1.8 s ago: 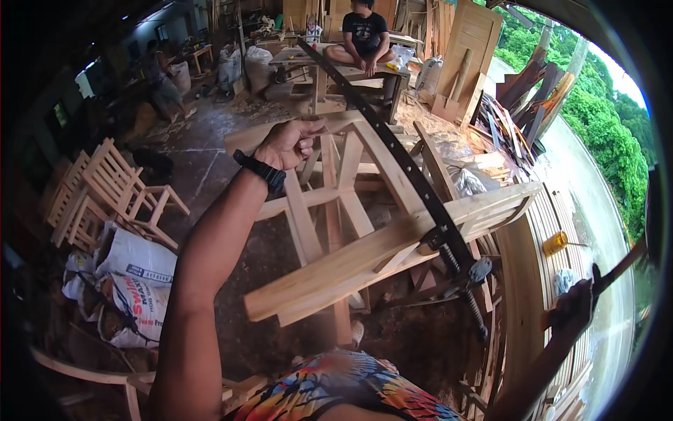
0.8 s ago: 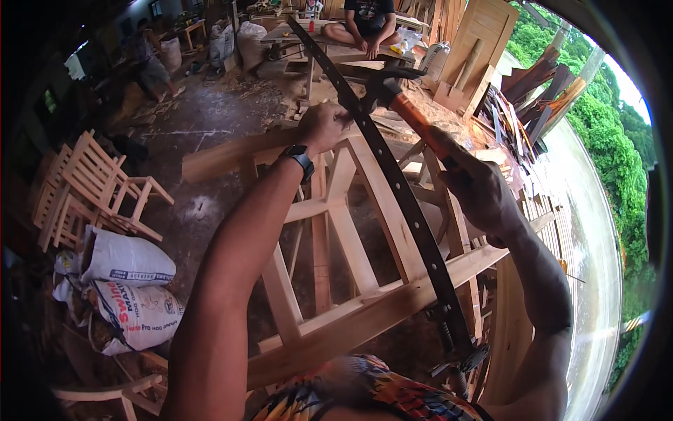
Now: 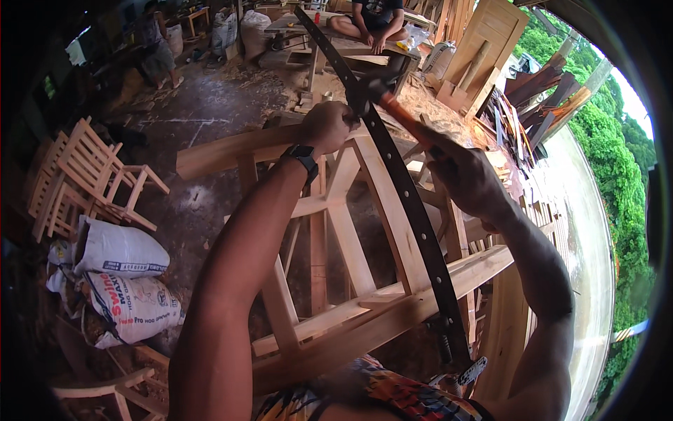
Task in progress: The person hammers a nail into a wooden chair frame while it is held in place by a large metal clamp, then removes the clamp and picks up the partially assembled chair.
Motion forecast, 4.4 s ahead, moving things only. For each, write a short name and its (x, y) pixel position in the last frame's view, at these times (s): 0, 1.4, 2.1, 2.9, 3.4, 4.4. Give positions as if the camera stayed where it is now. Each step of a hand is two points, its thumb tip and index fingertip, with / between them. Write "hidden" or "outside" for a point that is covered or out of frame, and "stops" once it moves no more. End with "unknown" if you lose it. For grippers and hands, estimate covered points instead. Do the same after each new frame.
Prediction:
claw hammer with orange and black handle: (416, 131) (431, 117) (430, 117) (436, 113) (442, 109) (402, 125)
left hand: (359, 121)/(353, 120) (329, 114)/(339, 96) (326, 111)/(335, 95) (326, 105)/(324, 84) (328, 105)/(325, 86) (341, 102)/(332, 85)
right hand: (437, 161)/(424, 125) (439, 163)/(435, 129) (444, 156)/(438, 118) (451, 145)/(443, 112) (446, 148)/(446, 96) (393, 164)/(407, 126)

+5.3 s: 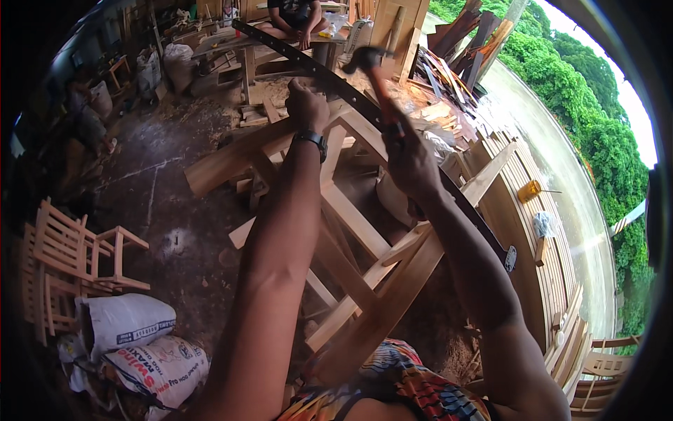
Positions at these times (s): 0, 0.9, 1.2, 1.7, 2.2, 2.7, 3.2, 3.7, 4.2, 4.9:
claw hammer with orange and black handle: (388, 107) (380, 116) (387, 120) (526, 142) (513, 172) (494, 149) (442, 109) (427, 90) (414, 86) (407, 88)
left hand: (314, 91)/(295, 77) (316, 92)/(299, 80) (314, 93)/(304, 85) (297, 77)/(297, 80) (319, 87)/(314, 85) (342, 91)/(339, 90) (328, 88)/(321, 88) (325, 99)/(318, 102) (295, 108)/(289, 108) (294, 107)/(286, 107)
right hand: (391, 132)/(396, 102) (386, 139)/(382, 109) (389, 139)/(383, 112) (530, 169)/(533, 136) (520, 195)/(517, 173) (504, 172)/(495, 148) (454, 124)/(435, 104) (442, 109)/(421, 89) (425, 105)/(408, 81) (419, 104)/(404, 81)

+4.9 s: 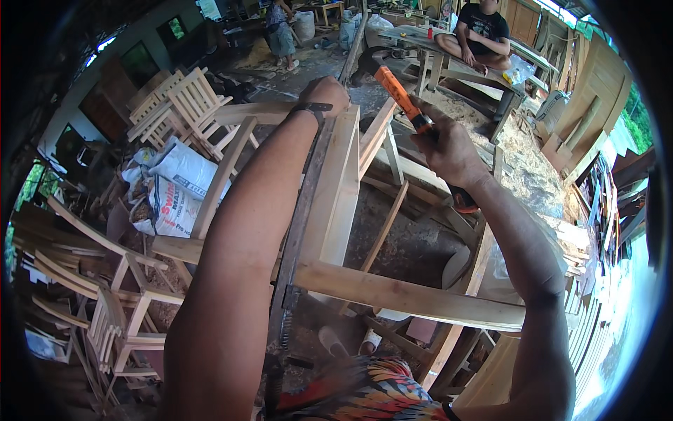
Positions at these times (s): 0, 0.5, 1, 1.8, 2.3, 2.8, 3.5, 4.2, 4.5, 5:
claw hammer with orange and black handle: (412, 113) (410, 112) (394, 107) (404, 115) (394, 113) (400, 113) (407, 119) (421, 94) (405, 117) (401, 105)
left hand: (341, 100)/(339, 98) (337, 100)/(337, 98) (310, 92)/(311, 92) (339, 97)/(335, 96) (329, 98)/(326, 95) (338, 98)/(337, 96) (342, 105)/(342, 100) (336, 93)/(335, 96) (336, 91)/(343, 98) (336, 90)/(343, 97)
right hand: (418, 139)/(417, 104) (416, 138)/(415, 103) (401, 136)/(399, 98) (412, 142)/(409, 106) (403, 141)/(400, 103) (411, 140)/(408, 106) (417, 140)/(409, 107) (420, 122)/(422, 86) (412, 139)/(405, 104) (414, 133)/(407, 98)

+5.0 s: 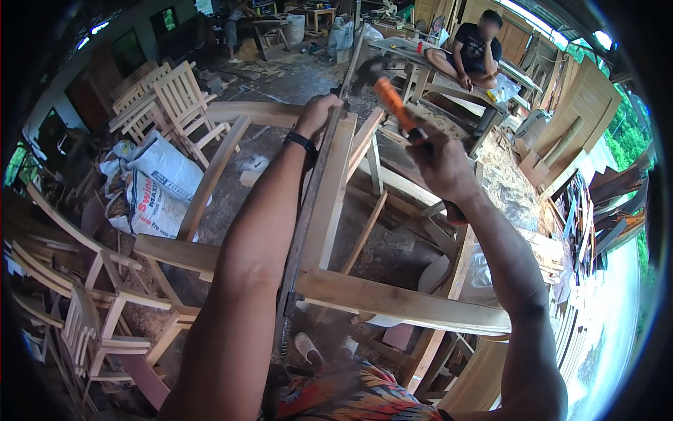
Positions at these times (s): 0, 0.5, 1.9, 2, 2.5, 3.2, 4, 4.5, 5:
claw hammer with orange and black handle: (406, 120) (412, 101) (398, 120) (424, 102) (392, 140) (411, 124) (385, 140) (402, 122) (417, 113)
left hand: (335, 98)/(341, 105) (339, 99)/(345, 107) (337, 98)/(342, 105) (340, 99)/(346, 107) (340, 97)/(346, 106) (344, 98)/(350, 107) (342, 98)/(348, 107) (330, 98)/(319, 96) (334, 99)/(317, 96)
right hand: (415, 148)/(412, 114) (422, 129)/(420, 91) (416, 141)/(409, 110) (419, 134)/(421, 103) (414, 146)/(411, 116) (415, 144)/(416, 113) (406, 153)/(404, 119) (405, 137)/(405, 104) (409, 136)/(415, 106)

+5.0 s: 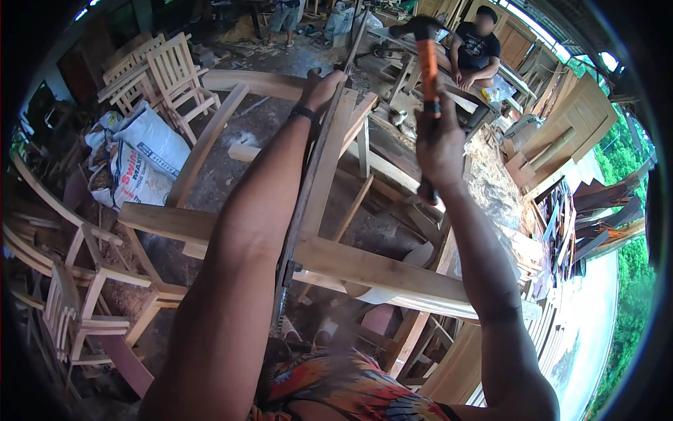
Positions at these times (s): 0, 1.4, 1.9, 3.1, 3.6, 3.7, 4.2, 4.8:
claw hammer with orange and black handle: (430, 93) (425, 102) (430, 129) outside outside stops
long metal bar clamp: (301, 195) (301, 195) (301, 195) (301, 195) (312, 196) (319, 185) (318, 194) (374, 218)
left hand: (337, 77)/(318, 73) (345, 79)/(329, 78) (358, 84)/(351, 85) (196, 231)/(192, 198) (300, 366)/(261, 332) (295, 358)/(256, 327) (286, 357)/(258, 334) (242, 375)/(251, 338)
right hand: (412, 117)/(420, 89) (410, 122)/(416, 94) (420, 146)/(421, 116) outside (330, 393)/(309, 374) (365, 382)/(349, 377) (399, 383)/(374, 399) (204, 383)/(206, 381)

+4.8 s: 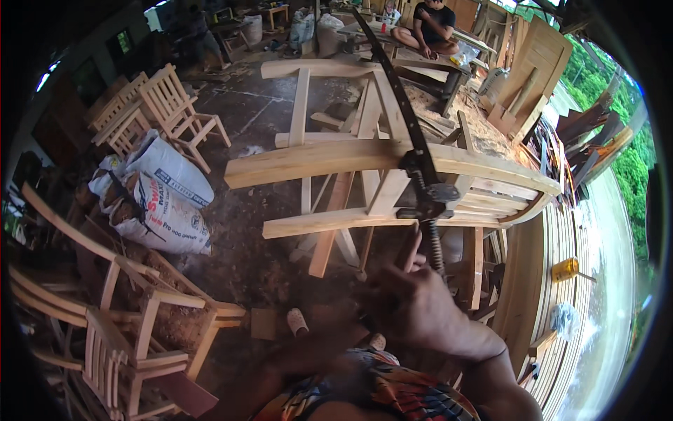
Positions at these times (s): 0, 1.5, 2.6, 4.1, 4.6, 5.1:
long metal bar clamp: (419, 147) (460, 161) (384, 169) (389, 189) (367, 141) (369, 140)
left hand: (398, 273)/(390, 238) (376, 38)/(373, 52) (325, 45)/(326, 53) (318, 87)/(343, 72) (324, 153)/(339, 141) (338, 143)/(342, 142)
right hand: (373, 294)/(376, 288) (438, 305)/(456, 292) (351, 311)/(378, 317) (419, 363)/(427, 349) (372, 342)/(398, 328) (328, 342)/(352, 325)

